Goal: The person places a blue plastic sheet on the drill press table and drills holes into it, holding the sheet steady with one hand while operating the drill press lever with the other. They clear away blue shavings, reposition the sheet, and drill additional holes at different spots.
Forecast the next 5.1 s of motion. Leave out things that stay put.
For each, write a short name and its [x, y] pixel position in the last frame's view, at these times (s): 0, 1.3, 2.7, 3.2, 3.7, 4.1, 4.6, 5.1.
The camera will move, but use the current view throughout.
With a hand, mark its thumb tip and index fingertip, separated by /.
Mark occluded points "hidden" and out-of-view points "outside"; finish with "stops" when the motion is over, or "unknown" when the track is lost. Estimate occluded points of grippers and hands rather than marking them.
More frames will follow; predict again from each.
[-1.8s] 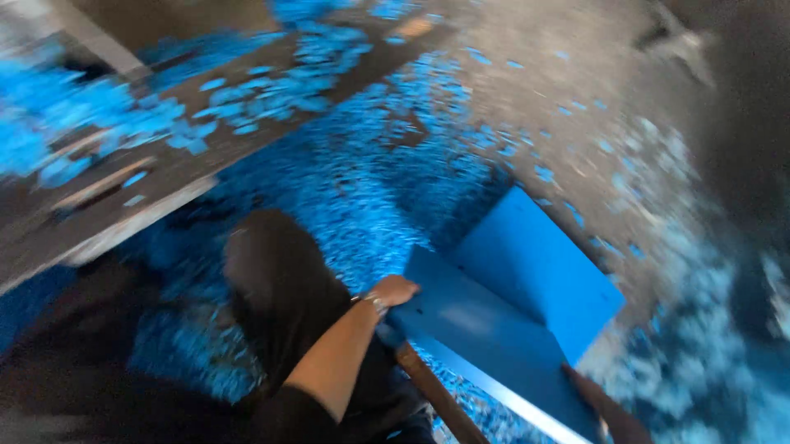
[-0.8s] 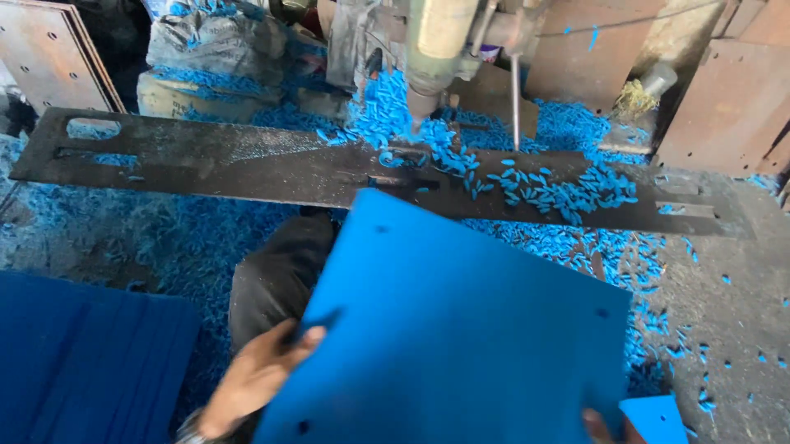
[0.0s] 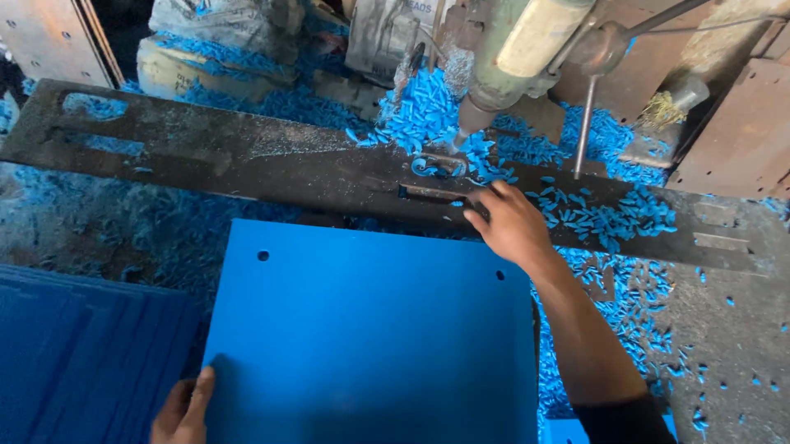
blue plastic sheet with corner holes: [370, 343] [383, 331] [382, 331] [366, 325] [360, 300] [359, 286] [363, 265] [371, 266]
metal drill press feed lever: [654, 21] [654, 21] [654, 21] [654, 21] [654, 21] [654, 21] [654, 21] [683, 2]
pile of blue plastic shavings: [599, 216] [596, 203] [621, 208] stops
left hand: [205, 375]/[205, 388] [225, 362]/[209, 361] [216, 363]/[207, 364] [207, 364]/[196, 355] [199, 365]/[204, 344] [206, 356]/[202, 352] [223, 319]/[203, 300] [440, 179]/[403, 127]
right hand: [466, 216]/[475, 199] [454, 165]/[455, 146] [526, 401]/[543, 371] [505, 400]/[530, 361] [499, 304]/[516, 258] [516, 382]/[519, 307] [520, 345]/[533, 290] outside

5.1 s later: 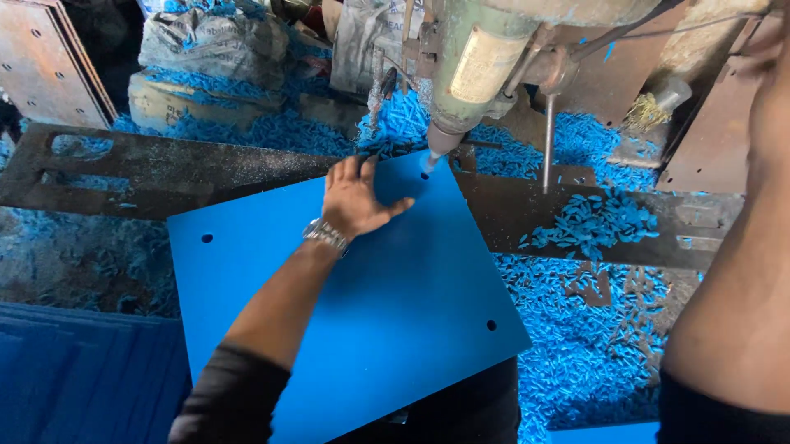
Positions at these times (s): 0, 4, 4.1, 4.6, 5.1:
metal drill press feed lever: [610, 37] hidden [584, 50] [586, 48] [593, 48]

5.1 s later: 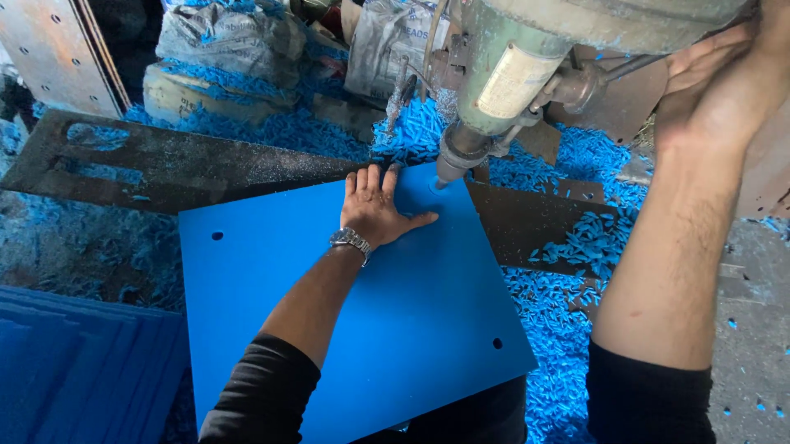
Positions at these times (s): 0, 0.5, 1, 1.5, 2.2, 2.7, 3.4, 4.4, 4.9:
metal drill press feed lever: [632, 67] [639, 64] [637, 69] [643, 72] [641, 89] [640, 92] [636, 92] [633, 104] [629, 110]
right hand: [774, 3]/[745, 53] [771, 13]/[732, 47] [771, 26]/[727, 65] [774, 41]/[721, 69] [766, 57]/[714, 81] [759, 72]/[711, 82] [756, 76]/[704, 94] [746, 109]/[690, 135] [737, 124]/[684, 143]

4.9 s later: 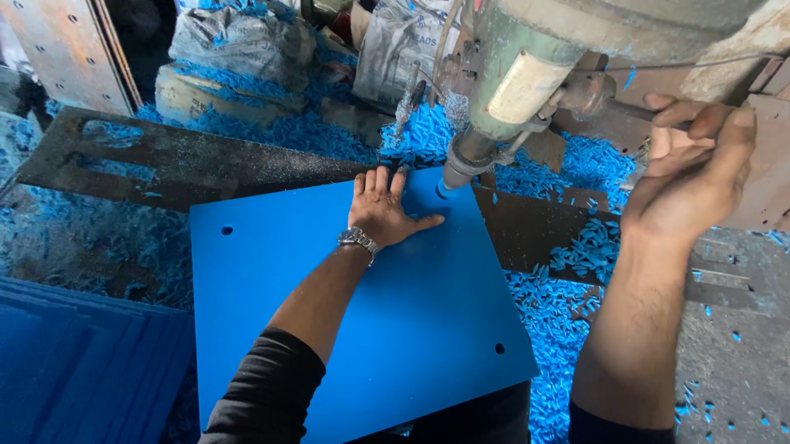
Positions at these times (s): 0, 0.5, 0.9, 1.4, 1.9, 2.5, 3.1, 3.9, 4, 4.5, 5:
metal drill press feed lever: [639, 113] [633, 117] [637, 114] [629, 126] [627, 129] [626, 122] [620, 133] stops
right hand: [746, 128]/[693, 146] [737, 140]/[685, 153] [739, 132]/[689, 142] [734, 142]/[679, 158] [726, 146]/[675, 160] [722, 153]/[674, 166] [710, 167]/[664, 175] [715, 171]/[662, 181] [711, 174]/[658, 185] [704, 178]/[654, 194] [708, 181]/[658, 186]

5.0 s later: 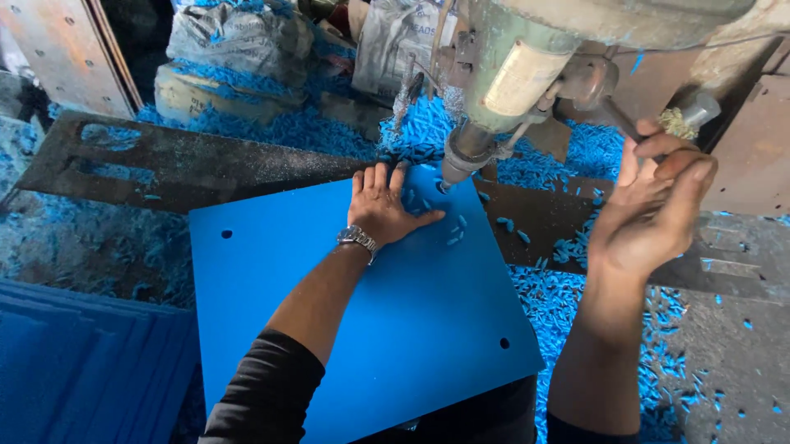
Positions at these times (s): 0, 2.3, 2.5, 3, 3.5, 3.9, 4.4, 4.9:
blue plastic sheet with corner holes: [359, 303] [381, 314] [368, 340] [330, 333] [334, 330] [337, 350] [386, 353] [391, 331]
metal drill press feed lever: [622, 122] hidden hidden [653, 64] stops
left hand: [441, 220]/[401, 163] [279, 371]/[217, 353] [266, 366]/[204, 352] [259, 310]/[221, 286] [253, 306]/[218, 283] [235, 313]/[173, 286] [282, 291]/[235, 256] [290, 254]/[249, 226]
right hand: [718, 170]/[665, 177] [496, 314]/[502, 294] [485, 332]/[494, 308] [473, 349]/[491, 335] [482, 393]/[490, 362] outside/[490, 407] outside outside/[521, 439]

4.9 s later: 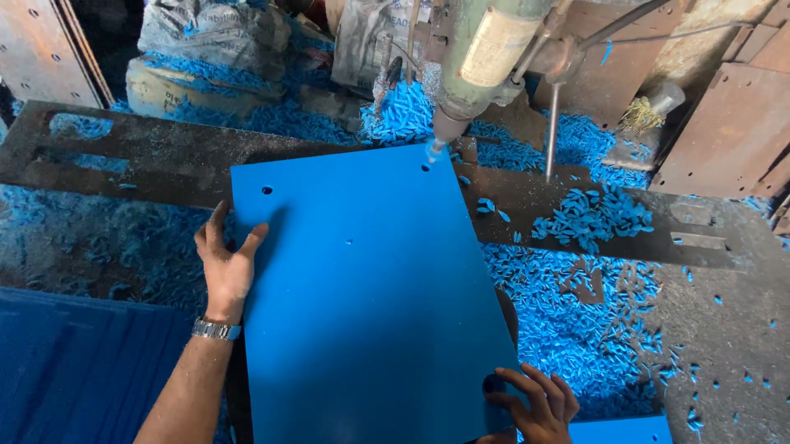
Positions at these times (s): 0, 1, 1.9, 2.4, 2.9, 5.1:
left hand: [264, 230]/[221, 204] [404, 192]/[365, 149] [413, 197]/[372, 141] [413, 195]/[370, 139] [413, 197]/[370, 141] [418, 200]/[372, 141]
right hand: [486, 423]/[496, 400] [499, 406]/[490, 399] [501, 415]/[494, 408] [610, 238]/[639, 211] unknown

